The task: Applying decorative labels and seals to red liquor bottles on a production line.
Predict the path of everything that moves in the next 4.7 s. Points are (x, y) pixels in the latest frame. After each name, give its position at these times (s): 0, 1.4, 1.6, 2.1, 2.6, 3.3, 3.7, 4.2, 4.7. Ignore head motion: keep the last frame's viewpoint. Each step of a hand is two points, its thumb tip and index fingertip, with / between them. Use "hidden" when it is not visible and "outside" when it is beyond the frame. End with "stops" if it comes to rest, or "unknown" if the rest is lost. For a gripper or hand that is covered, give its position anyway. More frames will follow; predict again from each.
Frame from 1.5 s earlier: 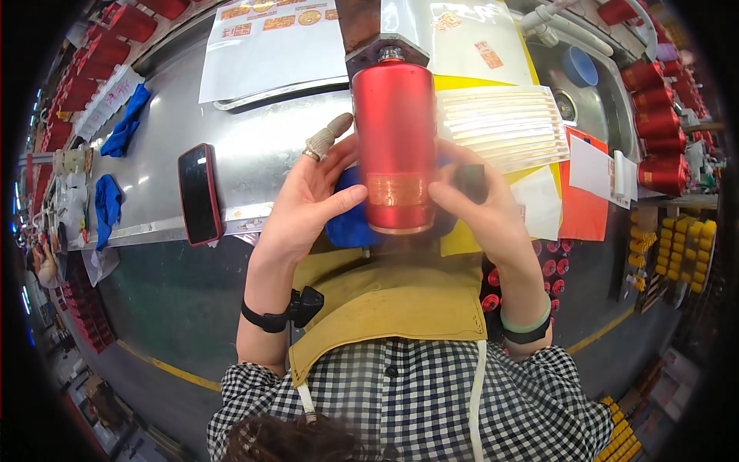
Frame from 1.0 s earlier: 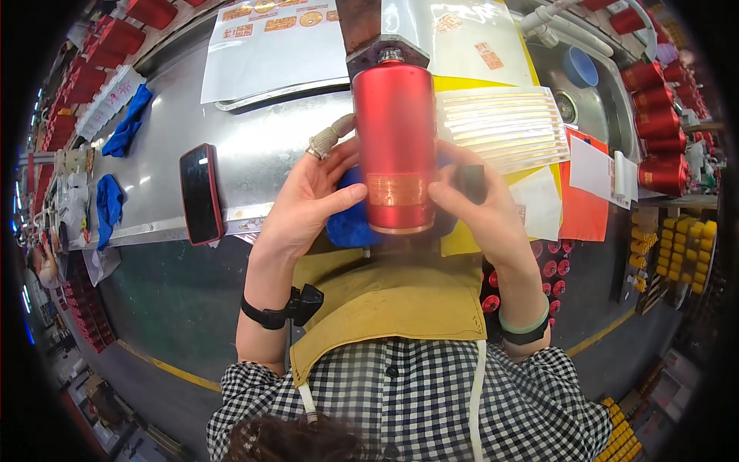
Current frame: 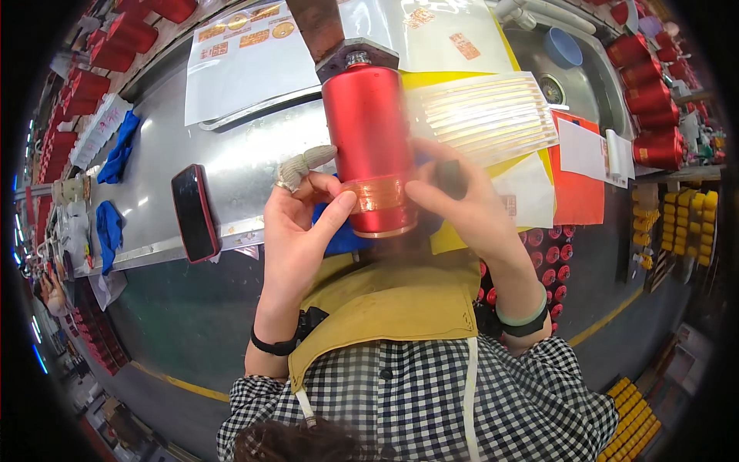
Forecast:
left hand: (353, 197)/(336, 164) (346, 197)/(335, 176) (345, 196)/(333, 176) (344, 194)/(335, 178) (346, 194)/(335, 179) (344, 196)/(335, 179) (345, 196)/(335, 177) (345, 195)/(335, 179) (347, 194)/(327, 152)

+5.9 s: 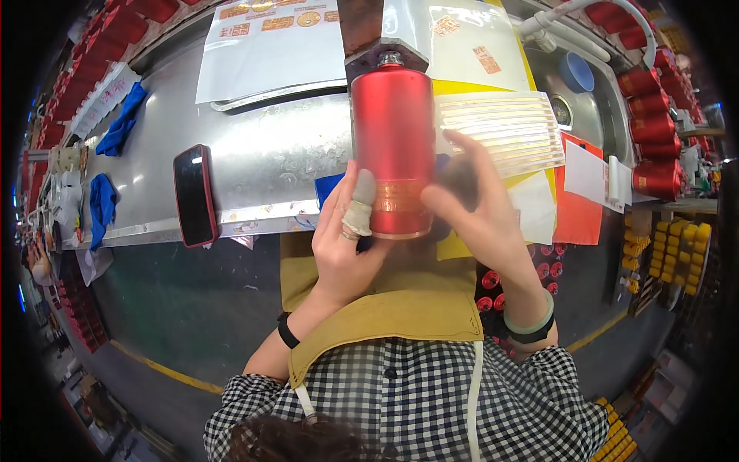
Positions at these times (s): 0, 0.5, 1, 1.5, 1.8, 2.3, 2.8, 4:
dark flat scraper: (460, 178) (452, 150) (438, 108) (405, 194) (413, 193) (426, 192) (424, 149) (479, 197)
gold rectangular label: (398, 195) (400, 194) (406, 191) (374, 193) (367, 191) hidden hidden hidden
left hand: (398, 225)/(375, 175) (394, 223)/(364, 169) (403, 221)/(350, 158) (394, 220)/(356, 157) (387, 219)/(349, 153) (396, 223)/(346, 148) (404, 220)/(342, 135) (421, 243)/(357, 132)
right hand: (430, 188)/(446, 140) (434, 210)/(422, 179) (447, 123)/(441, 99) (428, 212)/(415, 196) (422, 213)/(409, 201) (451, 201)/(443, 191) (445, 178)/(434, 165) (449, 194)/(459, 179)

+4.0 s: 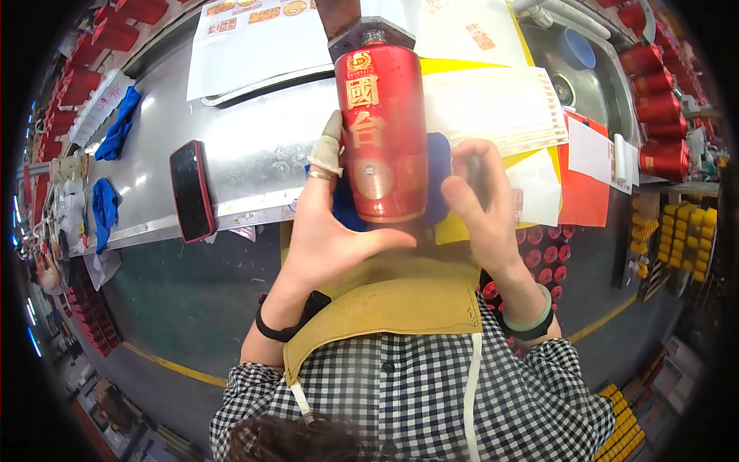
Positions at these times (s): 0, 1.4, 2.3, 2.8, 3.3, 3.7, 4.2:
dark flat scraper: (475, 176) (445, 190) (445, 189) (446, 190) (433, 197) (398, 241) (488, 186)
left hand: (415, 227)/(343, 115) (403, 183)/(350, 85) (401, 182)/(353, 85) (403, 182)/(350, 83) (402, 180)/(354, 86) (402, 180)/(354, 84) (389, 219)/(396, 203)
right hand: (442, 173)/(453, 159) (404, 200)/(426, 184) (397, 198)/(426, 184) (402, 203)/(427, 181) (436, 248)/(426, 233) (421, 264)/(409, 256) (486, 189)/(498, 174)

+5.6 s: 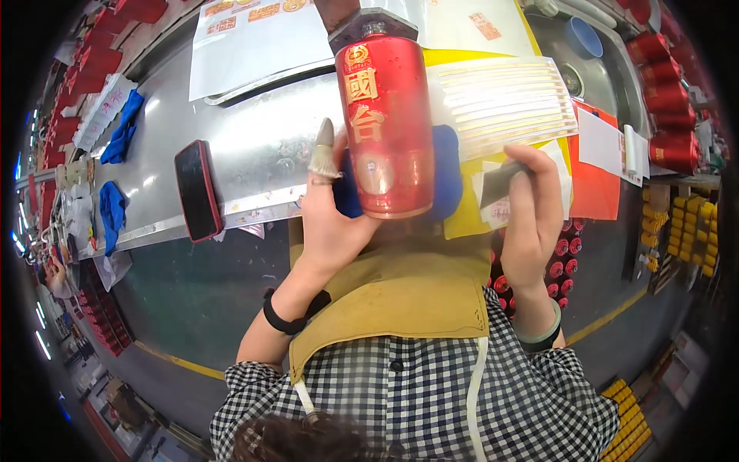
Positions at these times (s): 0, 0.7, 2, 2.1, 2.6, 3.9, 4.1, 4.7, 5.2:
dark flat scraper: (501, 182) (446, 162) (443, 151) (445, 151) (445, 150) (446, 149) (446, 149) (434, 197) (488, 157)
left hand: (391, 195)/(355, 141) (404, 212)/(350, 125) (392, 193)/(348, 105) (389, 193)/(343, 108) (399, 192)/(347, 106) (396, 195)/(349, 110) (394, 195)/(341, 105) (404, 236)/(342, 135) (403, 210)/(408, 197)
right hand: (520, 178)/(522, 146) (396, 175)/(432, 99) stops

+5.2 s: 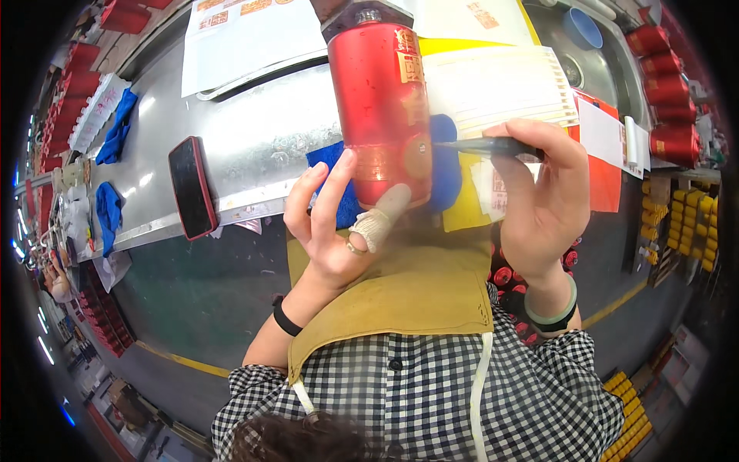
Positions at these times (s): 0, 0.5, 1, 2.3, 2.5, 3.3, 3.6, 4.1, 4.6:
dark flat scraper: (487, 147) (448, 137) hidden hidden (457, 46) (469, 120) (506, 123) (498, 137) (479, 164)
gold rectangular label: (374, 162) (384, 161) (381, 160) (409, 160) (378, 158) hidden hidden hidden hidden
left hand: (400, 203)/(404, 190) (398, 190)/(392, 167) (392, 190)/(343, 135) (421, 191)/(344, 123) (397, 196)/(355, 137) (385, 199)/(339, 131) (380, 203)/(375, 187) (390, 197)/(396, 182) (407, 209)/(369, 144)
right hand: (492, 154)/(506, 128) (462, 146)/(457, 122) (427, 201)/(410, 178) (420, 137)/(395, 110) (465, 59)/(452, 35) (466, 140)/(457, 118) (507, 124)/(522, 102) (499, 139)/(515, 116) (482, 146)/(475, 119)

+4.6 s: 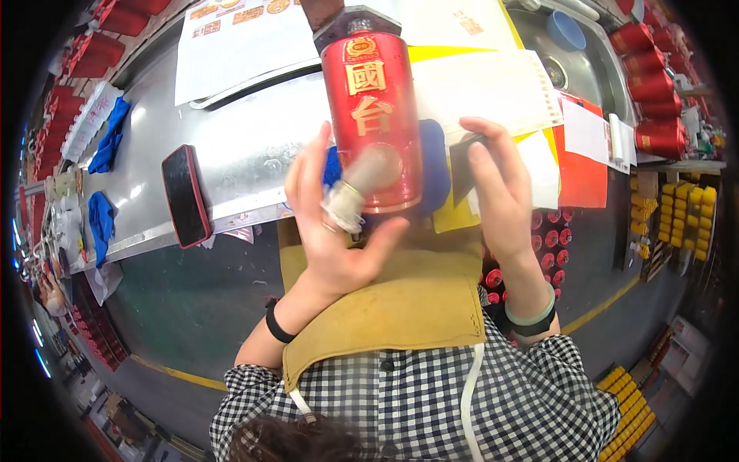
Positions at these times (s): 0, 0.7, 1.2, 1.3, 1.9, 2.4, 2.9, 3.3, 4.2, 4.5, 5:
dark flat scraper: (466, 165) (447, 170) (448, 169) (449, 170) (453, 171) (456, 171) (443, 174) (441, 178) (484, 116) hidden hidden
left hand: (399, 211)/(361, 149) (375, 173)/(329, 102) (381, 210)/(373, 183) (369, 207)/(364, 189) (371, 201)/(345, 175) (367, 199)/(346, 168) (371, 197)/(358, 175) (371, 197)/(357, 175) (394, 195)/(394, 156) (393, 198)/(378, 167) (386, 195)/(330, 136)
right hand: (469, 147)/(462, 123) (402, 190)/(413, 131) (405, 190)/(413, 129) (406, 189)/(413, 130) (408, 187)/(417, 131) (415, 174)/(418, 128) (393, 188)/(417, 128) (392, 195)/(418, 127) (498, 108)/(498, 65) (431, 166)/(416, 147) (405, 186)/(387, 171)

